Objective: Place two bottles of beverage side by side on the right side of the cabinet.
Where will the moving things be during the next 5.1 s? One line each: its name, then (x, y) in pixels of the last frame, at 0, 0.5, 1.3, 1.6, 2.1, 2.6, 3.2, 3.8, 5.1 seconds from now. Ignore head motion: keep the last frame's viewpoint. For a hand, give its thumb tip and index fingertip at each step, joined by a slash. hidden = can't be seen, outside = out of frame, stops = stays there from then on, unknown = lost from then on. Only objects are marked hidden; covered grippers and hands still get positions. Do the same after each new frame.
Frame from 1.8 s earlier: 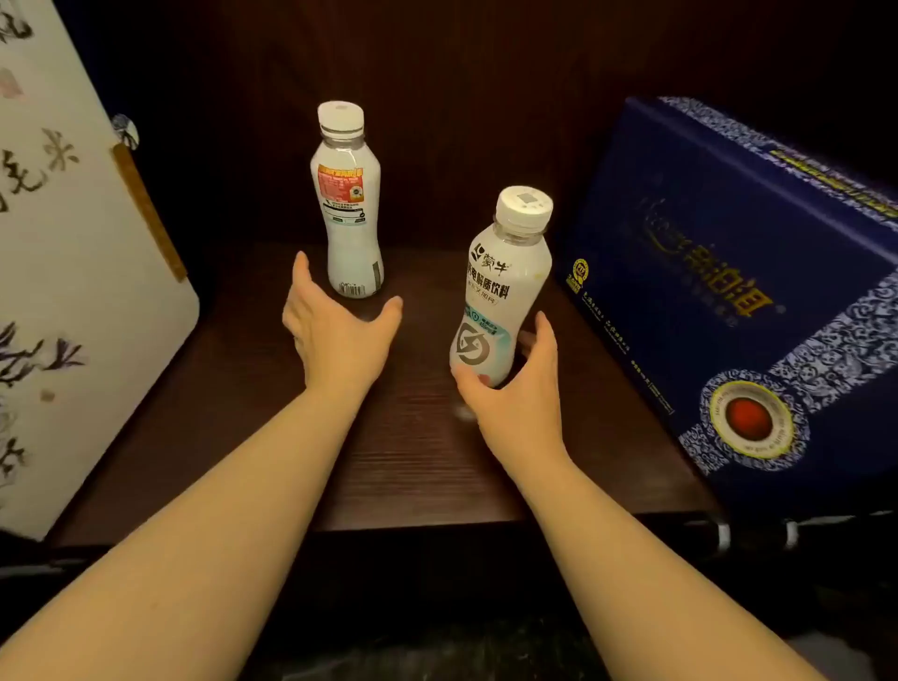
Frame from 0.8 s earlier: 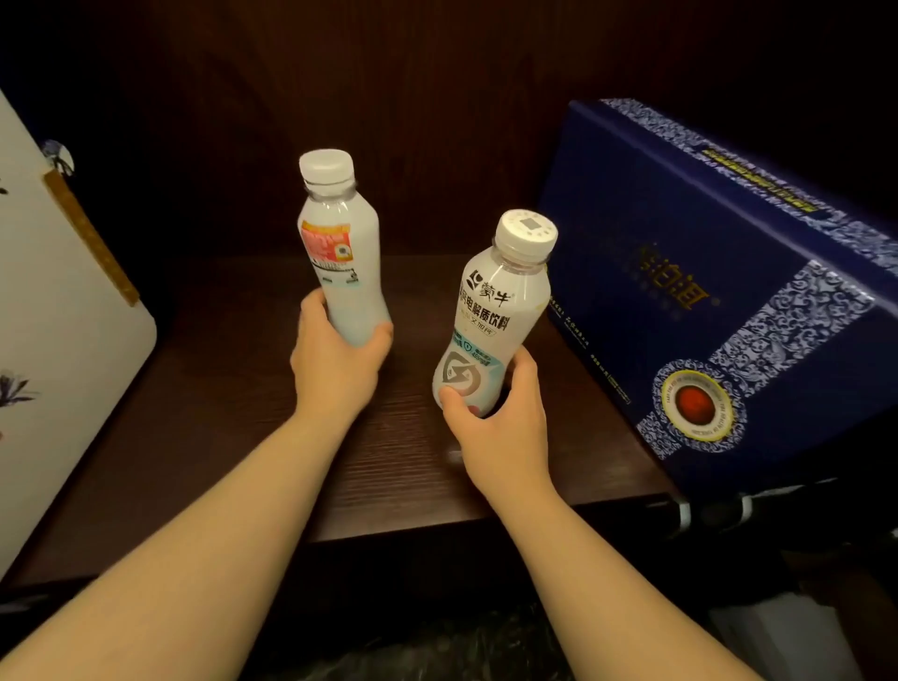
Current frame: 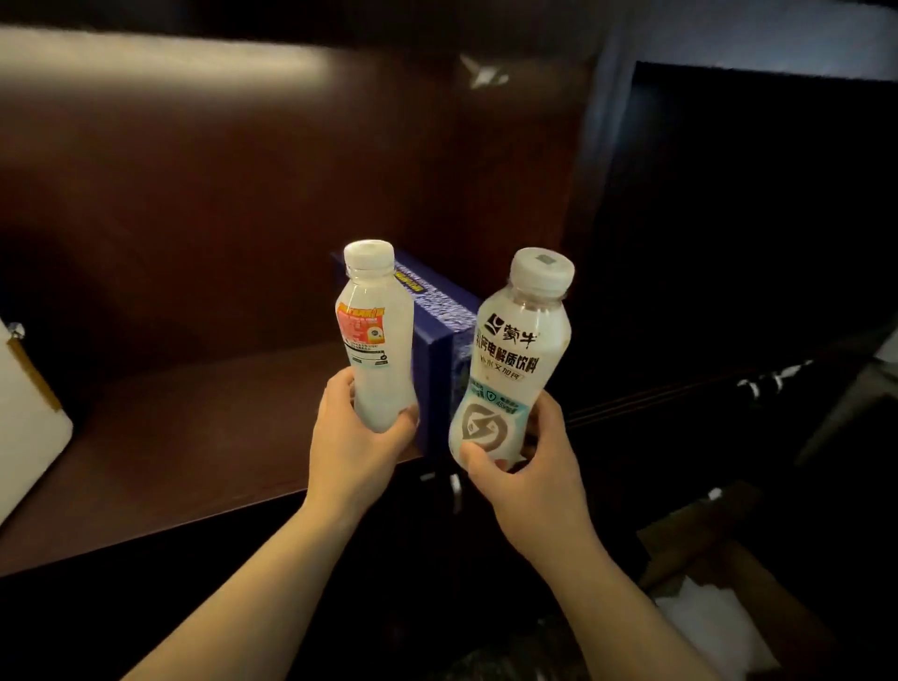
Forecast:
white beverage bottle: (377, 338) (801, 342) (857, 255) (783, 255) (704, 266) (677, 288) stops
white beverage bottle: (514, 359) outside outside outside (779, 287) (726, 301) stops
left hand: (417, 411)/(380, 372) (833, 442)/(720, 375) (871, 316)/(821, 282) (797, 303)/(745, 280) (711, 303)/(686, 286) (686, 319)/(662, 305) (686, 323)/(662, 308) stops
right hand: (461, 451)/(501, 388) outside outside (860, 328)/(896, 286) (762, 326)/(776, 295) (718, 338)/(724, 310) (717, 335)/(721, 308) (718, 340)/(718, 319) (720, 339)/(720, 318)

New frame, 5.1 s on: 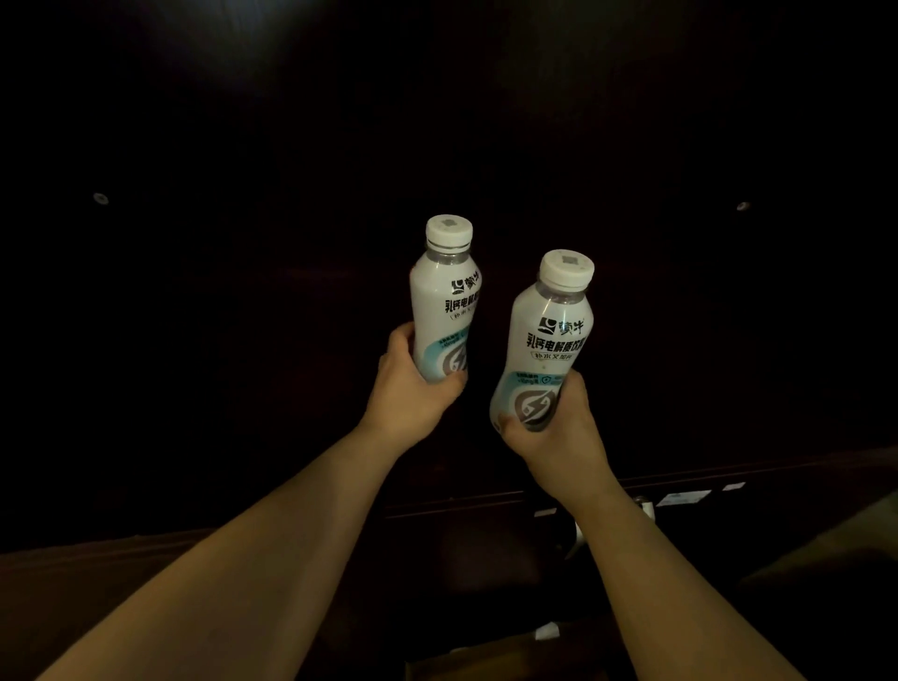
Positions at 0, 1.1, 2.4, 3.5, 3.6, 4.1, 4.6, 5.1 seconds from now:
white beverage bottle: (445, 302) (461, 348) (469, 374) stops
white beverage bottle: (546, 344) (539, 349) (553, 373) stops
left hand: (467, 372)/(424, 328) (464, 424)/(445, 373) (475, 465)/(445, 390) (477, 466)/(445, 388) (476, 465)/(446, 387) (477, 462)/(450, 393) (478, 463)/(453, 395) (480, 467)/(445, 388)
right hand: (497, 420)/(535, 369) (499, 425)/(525, 368) (512, 457)/(550, 389) (514, 452)/(555, 386) (515, 450)/(555, 386) (518, 447)/(549, 389) (519, 450)/(554, 392) (520, 451)/(558, 384)

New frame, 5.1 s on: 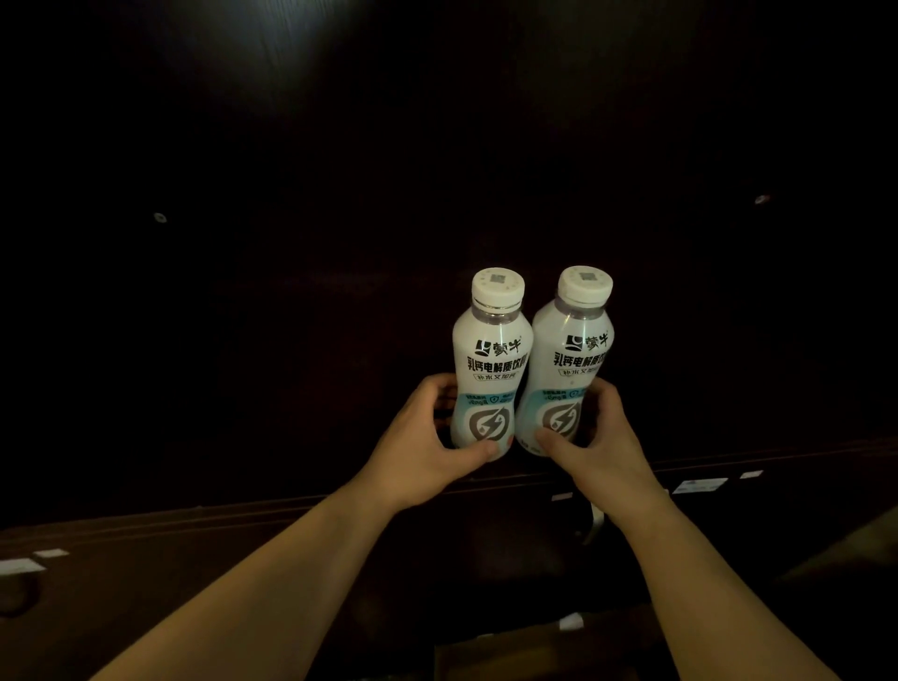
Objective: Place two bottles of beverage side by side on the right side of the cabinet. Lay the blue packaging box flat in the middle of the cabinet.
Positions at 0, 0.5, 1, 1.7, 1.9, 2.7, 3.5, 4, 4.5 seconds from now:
left hand: (498, 448)/(465, 379) (347, 446)/(334, 385) outside outside outside outside outside outside outside
right hand: (535, 434)/(570, 374) (537, 467)/(585, 437) outside outside outside outside outside outside outside

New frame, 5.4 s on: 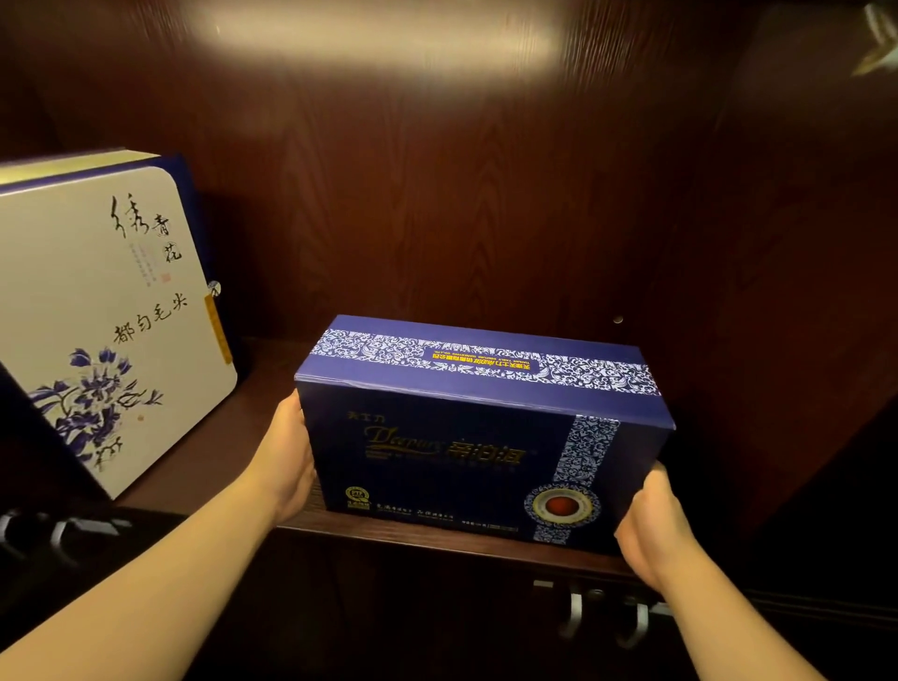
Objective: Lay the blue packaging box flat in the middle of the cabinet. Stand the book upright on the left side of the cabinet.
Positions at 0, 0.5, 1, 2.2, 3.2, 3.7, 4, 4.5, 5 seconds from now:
blue packaging box: (477, 438) (476, 443) (486, 441) (487, 449) (490, 447) (482, 458) stops
white and blue book-shaped box: (109, 320) (109, 320) (109, 320) (109, 320) (109, 320) (109, 320) (109, 320) (109, 320) (65, 306)
left hand: (316, 383)/(361, 380) (316, 388)/(360, 381) (386, 380)/(388, 295) (391, 422)/(407, 318) (393, 419)/(409, 321) (399, 403)/(392, 321) (335, 358)/(323, 313) outside outside
right hand: (634, 454)/(602, 437) (634, 461)/(604, 441) (599, 396)/(627, 306) (589, 451)/(571, 347) (592, 451)/(569, 349) (576, 439)/(579, 336) (489, 418)/(491, 352) (189, 193)/(227, 183) (183, 180)/(210, 198)

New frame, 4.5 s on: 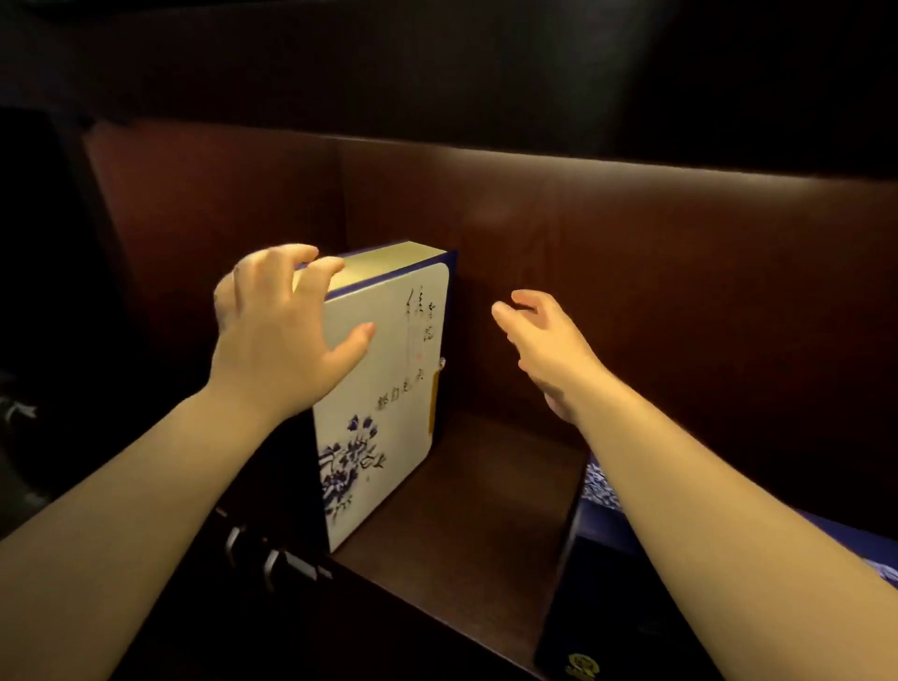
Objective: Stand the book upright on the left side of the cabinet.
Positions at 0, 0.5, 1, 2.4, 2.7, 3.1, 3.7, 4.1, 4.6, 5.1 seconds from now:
white and blue book-shaped box: (372, 393) (353, 375) (368, 381) (396, 441) (412, 448) (419, 450) (418, 451) (417, 447) (422, 448) (434, 444)
left hand: (368, 326)/(331, 264) (335, 352)/(250, 290) (312, 342)/(287, 273) (325, 358)/(335, 346) (341, 361)/(346, 348) (351, 365)/(352, 354) (341, 363)/(351, 349) (346, 361)/(348, 348) (343, 367)/(348, 351) (315, 368)/(366, 367)
right hand: (494, 301)/(511, 287) (451, 271)/(458, 283) (498, 289)/(492, 302) (577, 381)/(559, 395) (598, 391)/(578, 400) (604, 393)/(586, 405) (601, 393)/(583, 404) (600, 400)/(578, 405) (609, 401)/(587, 407) (765, 467)/(751, 454)

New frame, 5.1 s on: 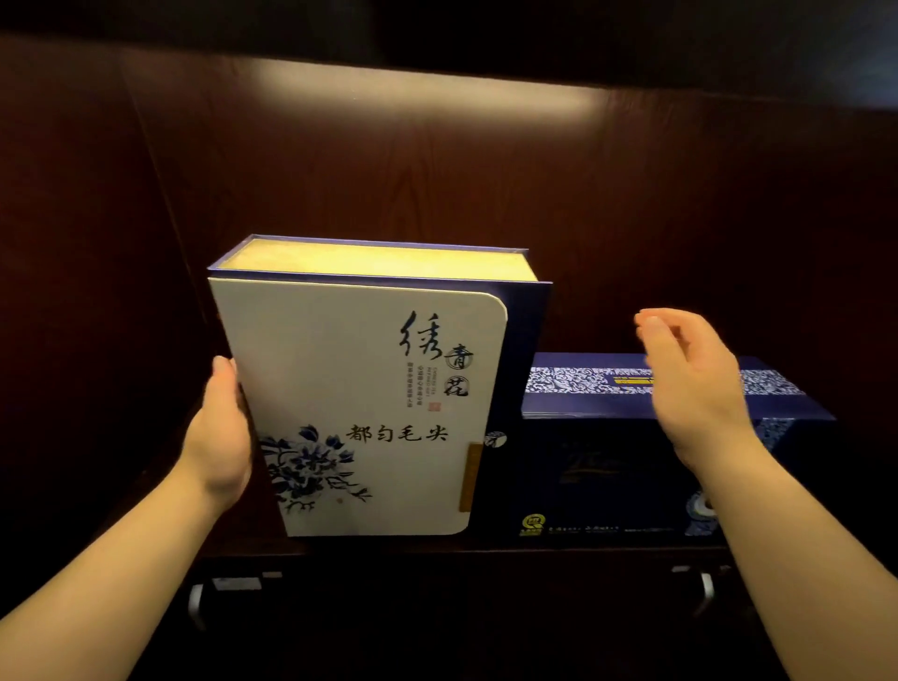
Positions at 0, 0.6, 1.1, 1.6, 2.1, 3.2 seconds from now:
white and blue book-shaped box: (379, 396) (370, 398) (368, 397) (374, 397) (367, 398) (392, 412)
left hand: (222, 356)/(279, 342) (234, 383)/(282, 369) (237, 379)/(265, 365) (244, 373)/(292, 356) (240, 386)/(269, 371) (295, 456)/(260, 421)
right hand: (648, 318)/(634, 314) (827, 400)/(766, 403) (826, 405)/(766, 406) (832, 405)/(768, 399) (833, 413)/(763, 406) (797, 460)/(792, 454)

